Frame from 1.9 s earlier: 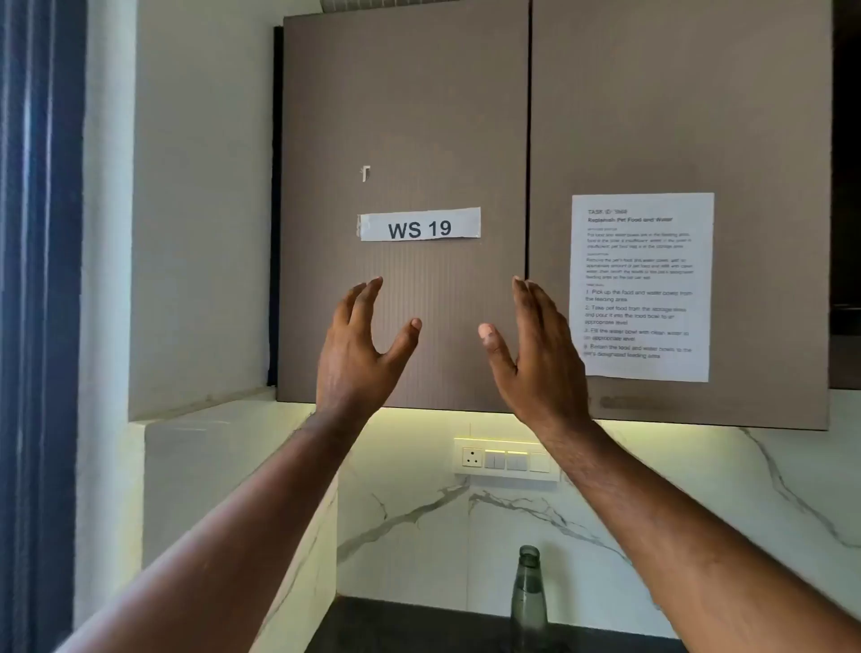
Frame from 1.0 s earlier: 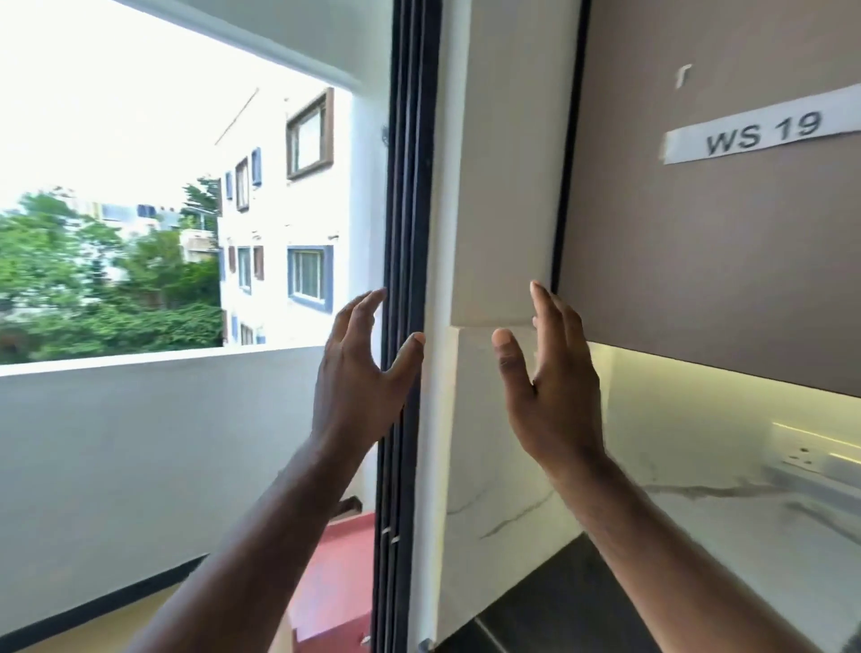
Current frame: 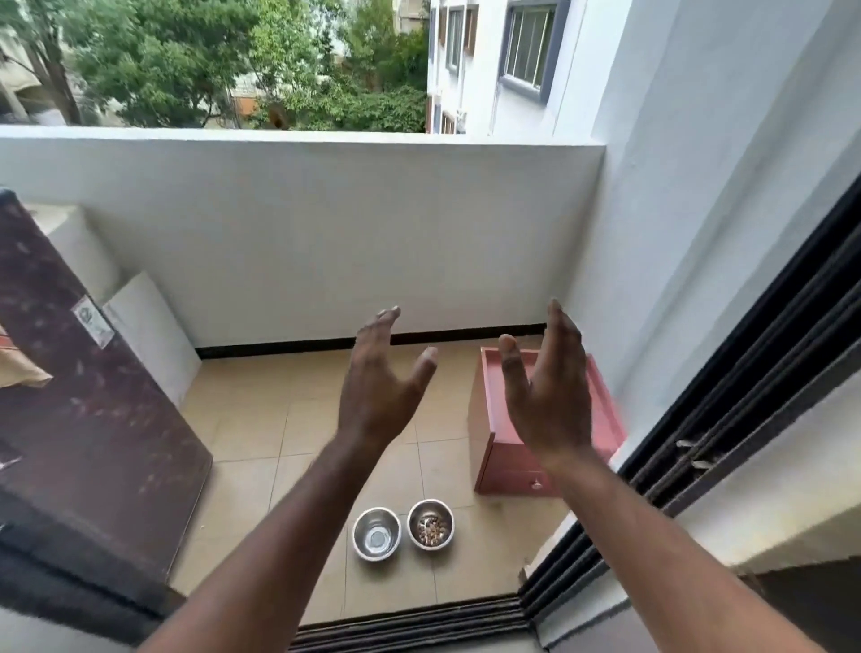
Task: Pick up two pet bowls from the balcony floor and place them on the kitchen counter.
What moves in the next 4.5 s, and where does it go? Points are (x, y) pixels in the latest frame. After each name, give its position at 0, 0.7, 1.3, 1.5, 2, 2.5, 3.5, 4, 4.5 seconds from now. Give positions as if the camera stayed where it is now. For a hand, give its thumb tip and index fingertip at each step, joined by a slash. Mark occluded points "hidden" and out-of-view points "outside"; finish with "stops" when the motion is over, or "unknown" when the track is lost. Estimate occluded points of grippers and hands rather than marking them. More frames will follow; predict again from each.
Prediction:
steel water bowl: (377, 535) (377, 535) (377, 535) (377, 535) (375, 535) (376, 532) (370, 426) (391, 382) (458, 409)
steel bowl with kibble: (430, 525) (430, 525) (430, 525) (430, 525) (429, 524) (433, 517) (449, 425) (486, 407) (572, 488)
left hand: (431, 349)/(397, 309) (378, 441)/(358, 428) (378, 521)/(358, 517) (371, 537)/(348, 532) (363, 548)/(351, 543) (358, 545)/(356, 539) (348, 442)/(345, 432) (360, 401)/(364, 382) (414, 420)/(429, 397)
right hand: (507, 337)/(556, 301) (417, 430)/(444, 414) (415, 511)/(436, 506) (424, 526)/(443, 528) (437, 537)/(447, 550) (446, 531)/(454, 526) (469, 440)/(476, 436) (507, 440)/(514, 427) (588, 543)/(611, 531)

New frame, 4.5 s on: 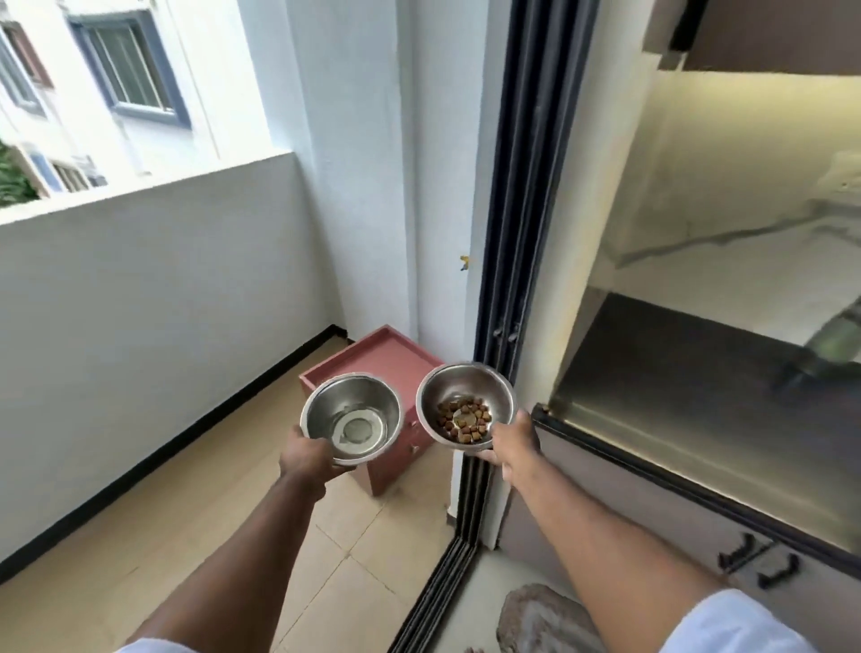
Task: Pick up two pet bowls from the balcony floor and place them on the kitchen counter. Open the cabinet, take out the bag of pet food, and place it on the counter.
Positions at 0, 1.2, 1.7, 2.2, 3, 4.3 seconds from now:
steel water bowl: (352, 419) (679, 419) (695, 391) (683, 370) (685, 368) hidden
steel bowl with kibble: (465, 407) (818, 460) (812, 432) (795, 410) (793, 407) hidden
brown cabinet door labeled WS 19: (780, 34) (780, 34) (780, 34) (780, 34) (780, 34) outside
left hand: (320, 459)/(317, 430) (638, 430)/(630, 415) (662, 401)/(652, 387) (650, 381)/(638, 365) (670, 310)/(641, 299) outside
right hand: (496, 432)/(501, 413) (839, 503)/(850, 485) (826, 472)/(838, 459) (806, 444)/(819, 437) (860, 378)/outside outside

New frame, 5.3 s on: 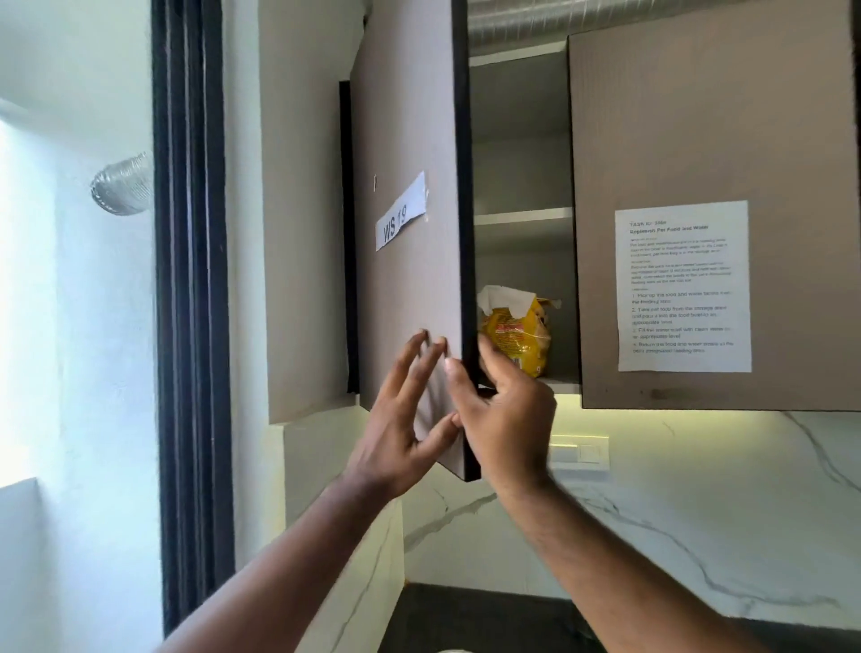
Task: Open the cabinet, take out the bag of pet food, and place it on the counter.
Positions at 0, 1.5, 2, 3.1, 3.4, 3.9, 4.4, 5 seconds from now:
brown cabinet door labeled WS 19: (410, 215) (384, 275) stops
yellow pet food bag: (515, 333) (515, 333) (515, 328) (512, 336) (512, 338) (553, 343) (622, 421) (640, 558)
left hand: (464, 406)/(439, 337) (516, 375)/(486, 340) (482, 345)/(464, 329) (488, 330)/(483, 333) (501, 338)/(502, 329) (551, 343)/(538, 326) (627, 418)/(597, 401) (644, 586)/(639, 544)
right hand: (450, 359)/(478, 332) (532, 361)/(559, 335) (488, 348)/(548, 319) (508, 360)/(533, 322) (516, 363)/(535, 320) (549, 358)/(578, 320) (639, 442)/(648, 392) (649, 600)/(672, 543)

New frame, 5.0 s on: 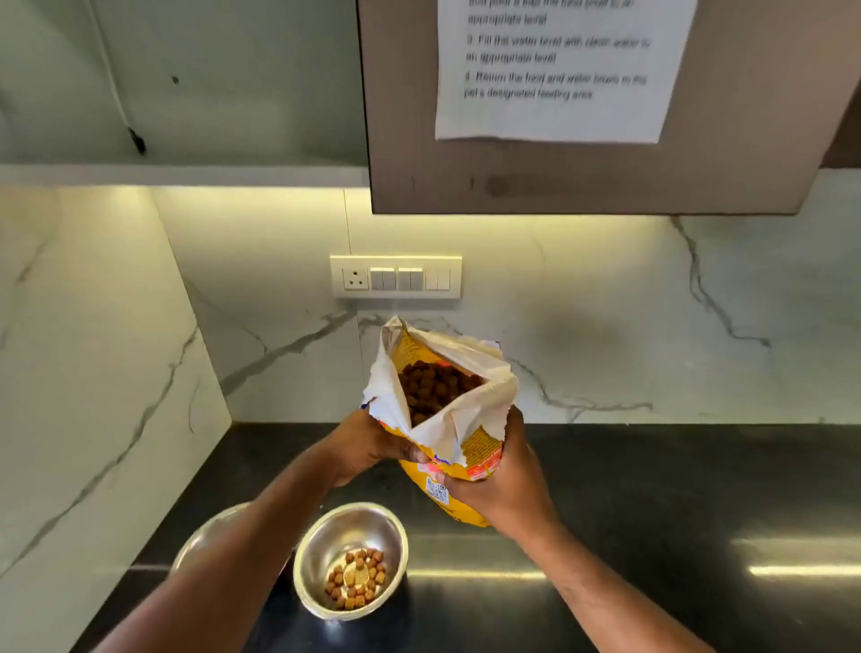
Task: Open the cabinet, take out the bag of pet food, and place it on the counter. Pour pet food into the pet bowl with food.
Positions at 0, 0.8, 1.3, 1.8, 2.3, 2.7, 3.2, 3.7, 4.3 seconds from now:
yellow pet food bag: (441, 420) (466, 486) (467, 489) (452, 499) stops
left hand: (430, 461)/(440, 406) (448, 512)/(453, 465) (435, 526)/(445, 464) (398, 452)/(401, 416) (347, 375)/(316, 336) (200, 340)/(111, 267) outside unknown
right hand: (429, 480)/(484, 400) (450, 540)/(492, 483) (451, 542)/(498, 479) (485, 510)/(527, 445) (417, 421)/(460, 342) (232, 370)/(313, 230) unknown

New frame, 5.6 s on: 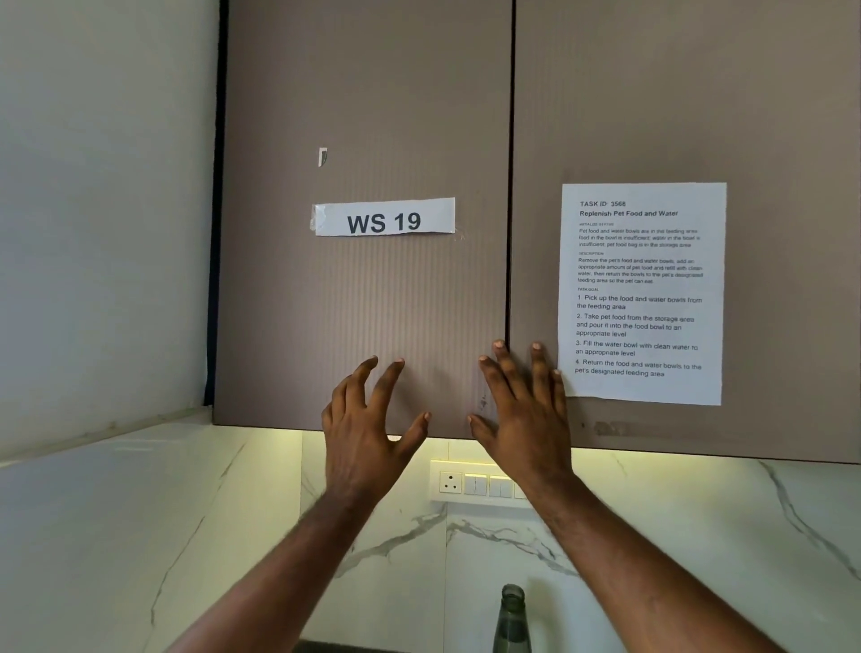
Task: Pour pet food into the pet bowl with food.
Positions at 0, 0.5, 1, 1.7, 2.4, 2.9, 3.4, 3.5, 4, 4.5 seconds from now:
left hand: (427, 411)/(395, 361) (433, 494)/(402, 438) (475, 645)/(453, 572) outside outside outside outside outside outside outside
right hand: (470, 414)/(490, 357) (450, 511)/(483, 446) outside/(553, 609) outside outside outside outside outside outside outside

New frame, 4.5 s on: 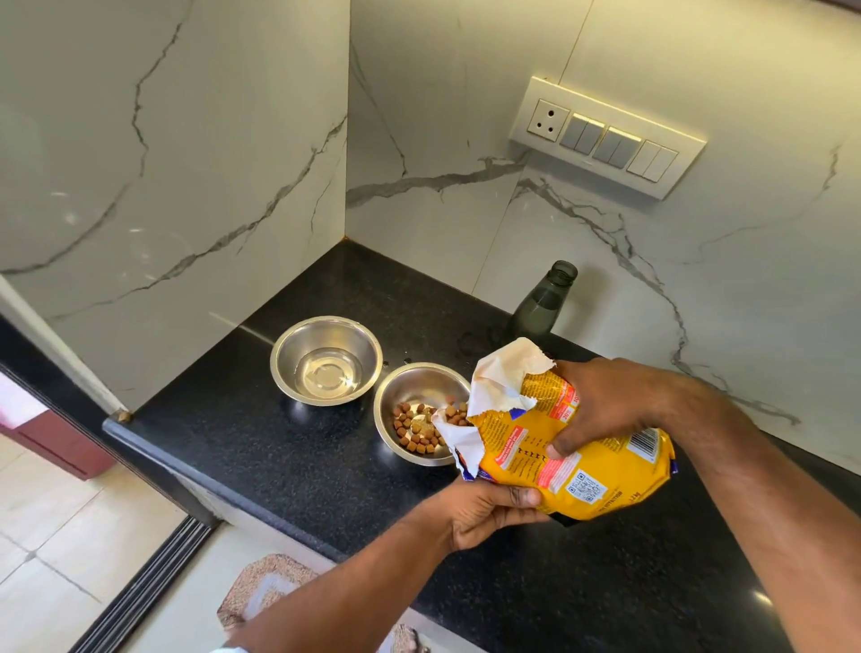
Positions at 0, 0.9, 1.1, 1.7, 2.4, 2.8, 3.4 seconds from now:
yellow pet food bag: (554, 434) (550, 430) (545, 430) (548, 429) (539, 423) stops
right hand: (545, 457)/(537, 386) (540, 446)/(528, 382) (539, 447)/(527, 383) (540, 443)/(529, 389) (537, 433)/(528, 383) (537, 424)/(530, 375) (538, 426)/(531, 377)

